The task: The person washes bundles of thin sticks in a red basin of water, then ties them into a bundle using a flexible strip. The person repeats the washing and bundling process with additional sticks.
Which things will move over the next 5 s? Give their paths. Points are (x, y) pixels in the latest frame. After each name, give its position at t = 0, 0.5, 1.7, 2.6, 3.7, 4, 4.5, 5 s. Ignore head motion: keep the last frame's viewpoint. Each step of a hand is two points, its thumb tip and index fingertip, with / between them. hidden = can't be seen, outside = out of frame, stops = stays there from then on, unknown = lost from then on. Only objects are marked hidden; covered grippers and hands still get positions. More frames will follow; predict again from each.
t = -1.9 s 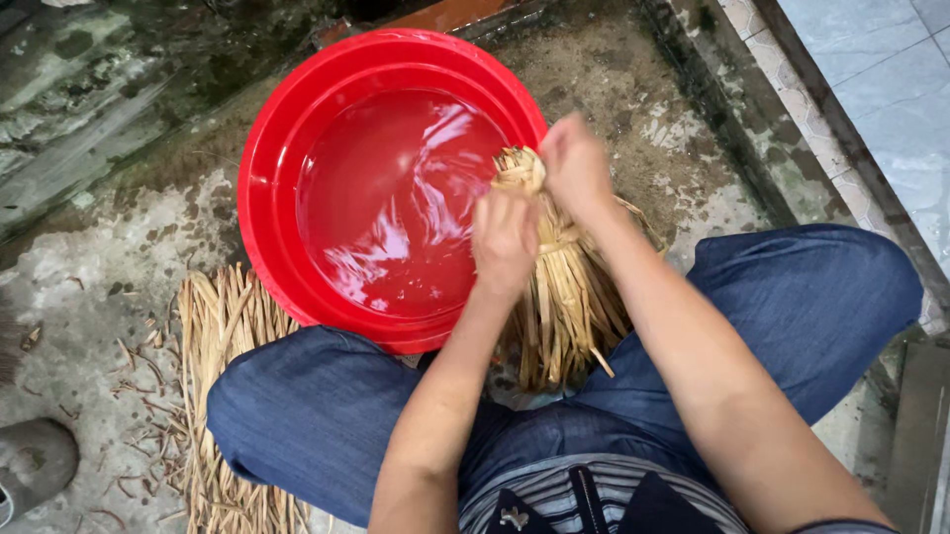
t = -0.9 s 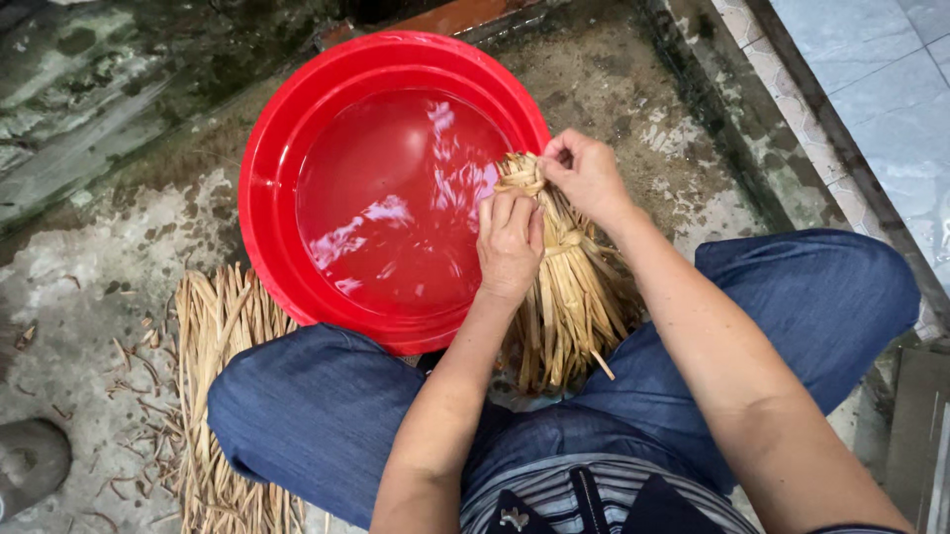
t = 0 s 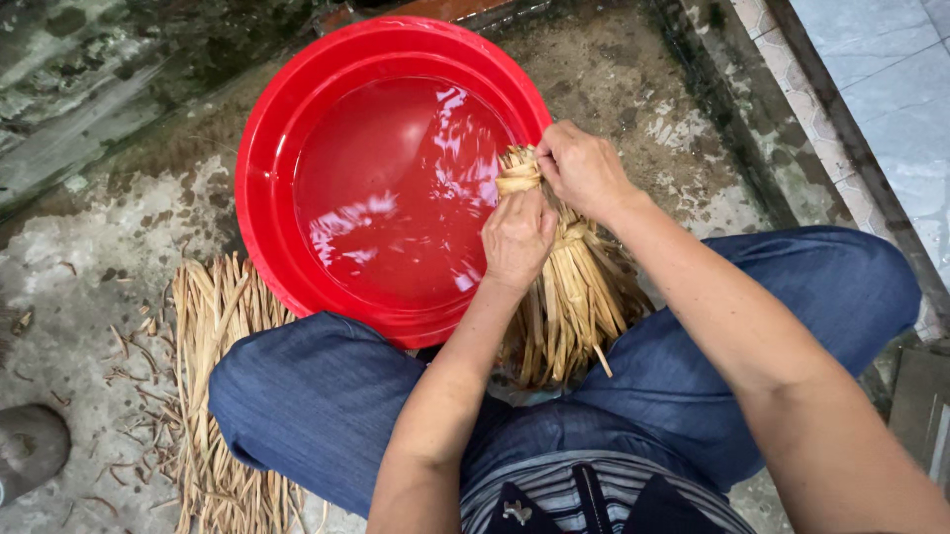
tied bundle of tan sticks: (564, 274) (559, 272) (579, 139) outside outside outside outside outside
left hand: (546, 206)/(537, 209) (542, 194)/(532, 204) (599, 171)/(548, 97) (661, 65)/outside (536, 111)/(497, 67) (543, 127)/(501, 69) (533, 125)/(500, 68) (265, 175)/(237, 123)
right hand: (546, 158)/(550, 155) (542, 163)/(547, 157) (640, 174)/(645, 60) (718, 87)/outside outside outside outside outside

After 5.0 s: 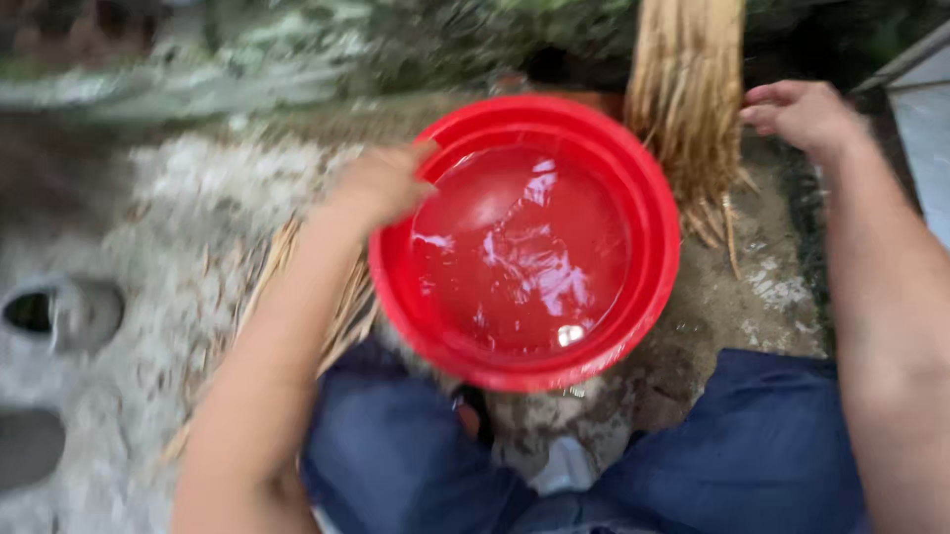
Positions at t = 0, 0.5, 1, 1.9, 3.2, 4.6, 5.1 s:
loose handful of thin tan sticks: hidden hidden hidden (284, 325) (225, 297) (474, 204) (470, 226)
left hand: (430, 199)/(427, 150) (234, 458)/(218, 440) (315, 366)/(261, 338) (325, 346)/(290, 328) (241, 361)/(228, 342) (481, 265)/(469, 255) (488, 260)/(490, 274)
right hand: (736, 113)/(740, 97) (643, 153)/(644, 136) (548, 253)/(542, 239) (515, 285)/(510, 277) (503, 284)/(496, 275) (536, 245)/(554, 225) (529, 256)/(530, 265)

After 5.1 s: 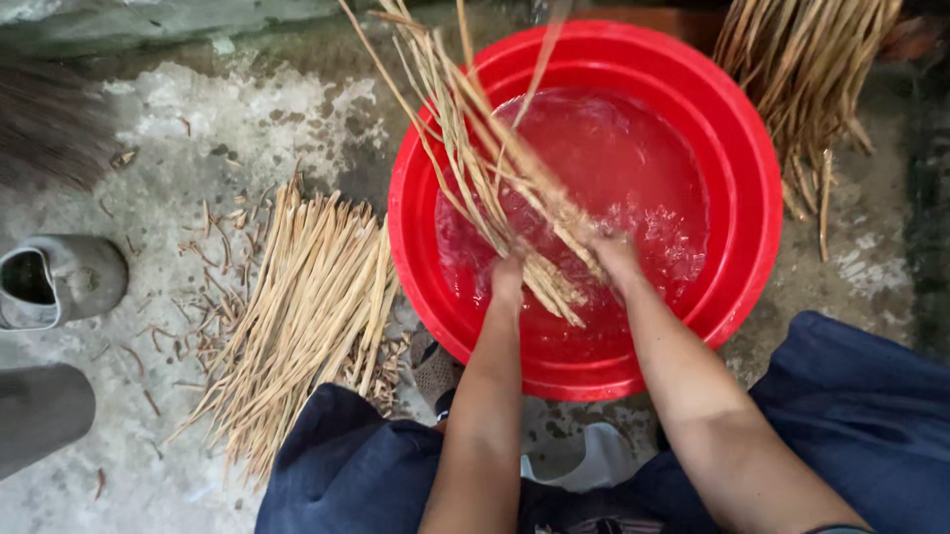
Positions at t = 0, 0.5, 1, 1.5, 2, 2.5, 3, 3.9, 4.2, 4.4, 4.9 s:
loose handful of thin tan sticks: (505, 185) (518, 169) (526, 161) (527, 173) (527, 180) (510, 172) (495, 169) (537, 179) (520, 177) (536, 187) (600, 201)
left hand: (524, 227)/(524, 240) (527, 218)/(556, 212) (537, 218)/(566, 217) (521, 220)/(542, 225) (556, 241)/(548, 242) (531, 231)/(548, 220) (516, 218)/(542, 211) (536, 215)/(568, 217) (540, 227)/(563, 228) (581, 239)/(557, 234) (574, 224)/(596, 239)
right hand: (574, 226)/(573, 234) (550, 218)/(547, 207) (536, 235)/(532, 223) (559, 241)/(552, 239) (565, 241)/(564, 234) (522, 258)/(523, 237) (511, 250)/(503, 240) (544, 234)/(550, 225) (533, 234)/(543, 230) (581, 206)/(585, 210) (583, 210)/(591, 203)

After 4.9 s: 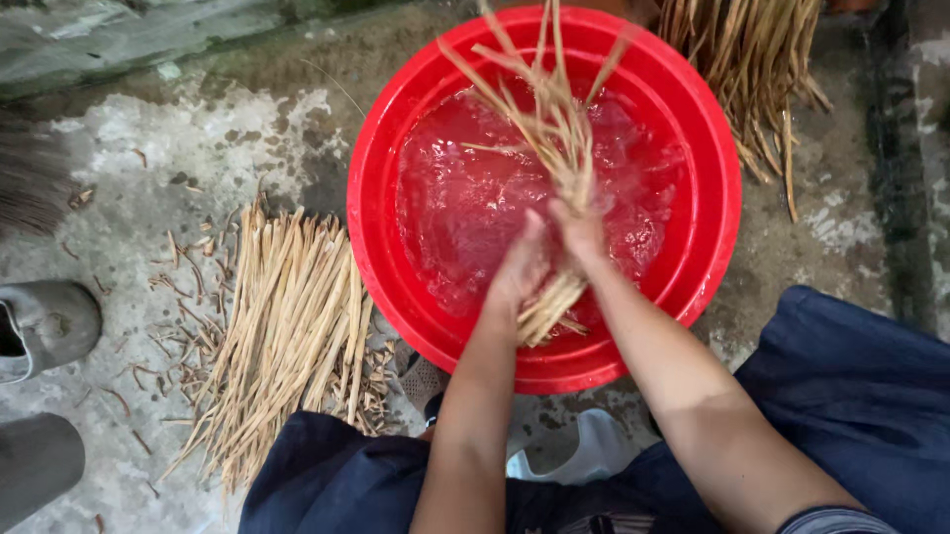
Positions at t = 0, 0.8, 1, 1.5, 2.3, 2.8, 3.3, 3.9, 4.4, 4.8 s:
loose handful of thin tan sticks: (564, 185) (497, 202) (535, 195) (522, 201) (516, 247) (512, 251) (542, 261) (570, 281) (563, 299) (535, 283)
left hand: (540, 212)/(566, 224) (506, 206)/(532, 190) (528, 208)/(559, 209) (544, 215)/(549, 207) (477, 193)/(512, 170) (480, 178)/(519, 172) (528, 205)/(537, 217) (583, 236)/(583, 240) (567, 270)/(563, 264) (492, 202)/(515, 187)
right hand: (548, 197)/(556, 188) (511, 208)/(522, 187) (543, 204)/(542, 193) (538, 200)/(537, 190) (479, 206)/(473, 182) (479, 210)/(483, 168) (569, 188)/(576, 181) (594, 135)/(589, 131) (557, 204)/(554, 209) (473, 217)/(482, 202)

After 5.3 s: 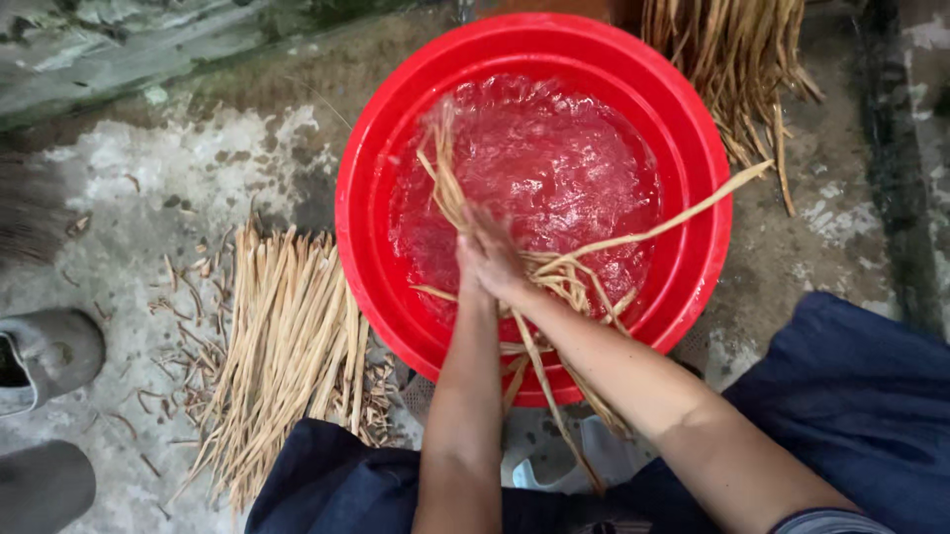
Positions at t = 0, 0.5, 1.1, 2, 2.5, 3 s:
loose handful of thin tan sticks: (527, 282) (517, 207) (505, 197) (519, 194) (509, 194) (503, 191)
left hand: (477, 215)/(499, 193) (429, 120)/(446, 118) (494, 238)/(498, 235) (507, 251)/(513, 251) (516, 244)/(503, 240) (518, 257)/(514, 250)
right hand: (468, 224)/(467, 194) (587, 114)/(568, 118) (561, 207)/(573, 200) (544, 242)/(544, 215) (542, 245)/(554, 217) (557, 232)/(562, 231)

